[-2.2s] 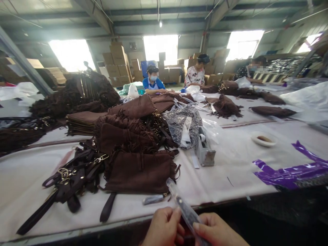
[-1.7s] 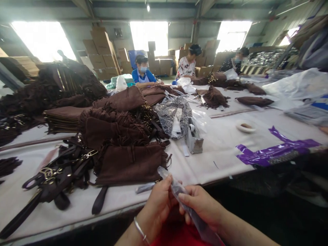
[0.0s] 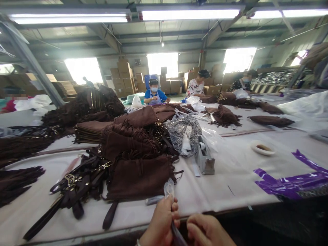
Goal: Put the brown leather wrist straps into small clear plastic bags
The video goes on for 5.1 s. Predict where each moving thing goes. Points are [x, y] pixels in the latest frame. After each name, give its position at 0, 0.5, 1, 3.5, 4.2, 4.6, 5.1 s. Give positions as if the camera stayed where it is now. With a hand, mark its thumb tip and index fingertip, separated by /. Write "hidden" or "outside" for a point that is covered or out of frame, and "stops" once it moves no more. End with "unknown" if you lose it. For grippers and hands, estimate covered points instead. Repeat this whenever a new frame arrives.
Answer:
brown wrist strap in clear plastic sleeve: [174, 229] [161, 211] [164, 215] [173, 190] [174, 194] [176, 193] [175, 197]
left hand: [173, 193]/[176, 199] [168, 215]/[166, 217] [169, 212]/[170, 223] [173, 191]/[174, 199] [173, 198]/[178, 204] [175, 203]/[178, 207] [173, 199]/[177, 205]
right hand: [187, 227]/[190, 238] [169, 206]/[172, 208] [166, 216]/[164, 212] [211, 167]/[214, 170] [176, 193]/[179, 198] [178, 196]/[180, 198] [181, 200]/[181, 205]

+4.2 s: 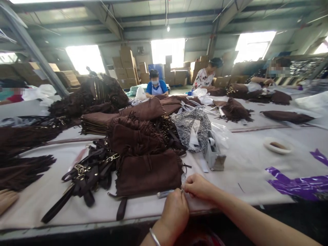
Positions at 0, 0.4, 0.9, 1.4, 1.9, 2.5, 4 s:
brown wrist strap in clear plastic sleeve: [183, 189] [185, 188] [185, 192] [185, 211] [183, 217] [193, 217] [192, 208]
left hand: [182, 193]/[187, 199] [184, 197]/[187, 201] [182, 194]/[186, 200] [185, 197]/[186, 200] [184, 201]/[188, 211] [187, 203]/[187, 217] [193, 220]/[197, 217]
right hand: [185, 188]/[189, 194] [188, 191]/[190, 194] [190, 196]/[192, 201] [189, 202]/[188, 206] [184, 203]/[187, 207] [191, 202]/[189, 203] [189, 204]/[188, 213]

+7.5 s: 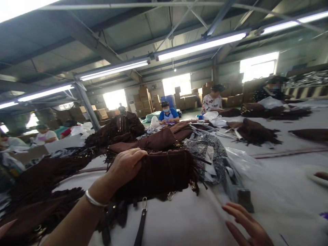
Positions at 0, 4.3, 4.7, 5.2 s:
brown fringed pouch: [156, 174] [172, 196] stops
brown wrist strap with gold clasp: [140, 226] [196, 220] outside [207, 245]
small clear plastic sleeve: hidden [218, 183] outside outside
left hand: [142, 159]/[147, 158] [203, 221]/[205, 217] [222, 245]/[220, 239] [218, 239]/[219, 242]
right hand: [230, 226]/[224, 211] [245, 221]/[242, 228] [221, 228]/[220, 228] unknown

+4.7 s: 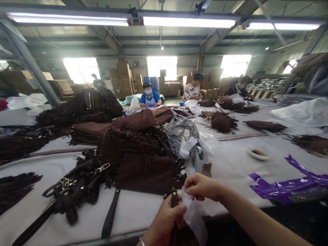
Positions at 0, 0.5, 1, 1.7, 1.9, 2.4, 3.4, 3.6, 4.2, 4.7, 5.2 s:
brown wrist strap with gold clasp: [175, 208] [174, 207] [172, 208] [179, 214] [180, 208] [177, 191] [196, 231] [195, 230] [187, 227] [190, 234] [193, 233]
small clear plastic sleeve: [194, 218] [195, 217] [192, 210] [199, 216] [199, 219] [197, 225] [202, 242] [200, 237] [190, 231] [192, 237] [194, 235]
left hand: [186, 205]/[184, 201] [183, 202]/[183, 203] [178, 200]/[182, 198] [185, 222]/[189, 228] [182, 204]/[183, 205] [180, 191]/[181, 192] [181, 192]/[181, 192] [180, 195]/[183, 196] [174, 203]/[174, 211] [173, 206]/[174, 199] [175, 201]/[173, 201]

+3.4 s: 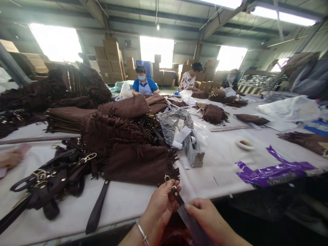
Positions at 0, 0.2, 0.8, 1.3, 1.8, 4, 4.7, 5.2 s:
brown wrist strap with gold clasp: [188, 218] [187, 217] [179, 215] [182, 221] [184, 219] [188, 226] [191, 235] [189, 237]
small clear plastic sleeve: [194, 228] [192, 224] [182, 219] [184, 224] [185, 221] [187, 224] [190, 233] [186, 231]
left hand: [174, 182]/[173, 181] [173, 185]/[176, 185] [166, 192]/[166, 201] [166, 196]/[167, 189] [167, 190]/[166, 191] unknown
right hand: [183, 204]/[186, 215] [174, 189]/[175, 198] [166, 194]/[164, 188] [169, 194]/[167, 190] [166, 186]/[165, 183] [171, 201]/[170, 201] [179, 218]/[180, 231] [174, 218]/[179, 233]

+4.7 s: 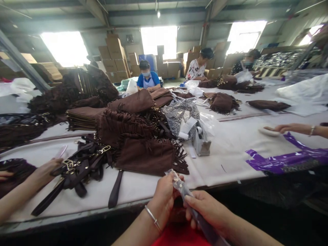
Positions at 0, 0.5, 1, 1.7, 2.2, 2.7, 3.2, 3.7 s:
brown wrist strap with gold clasp: [196, 211] [194, 212] [182, 211] [150, 221] [162, 207] [162, 205] [161, 202] [163, 199]
small clear plastic sleeve: [195, 209] [191, 207] [180, 198] [151, 216] [165, 197] [165, 194] stops
left hand: [176, 172]/[180, 176] [170, 172]/[175, 177] [179, 186]/[185, 195] [159, 185]/[163, 197] [168, 192]/[169, 201] [164, 187]/[169, 197] [164, 189]/[167, 196] [168, 191]/[170, 199]
right hand: [184, 196]/[186, 207] [180, 197]/[185, 209] [175, 197]/[179, 212] [172, 181]/[175, 182] [170, 179]/[165, 180] [174, 169]/[174, 174] [168, 190]/[168, 194] [168, 192]/[170, 196]

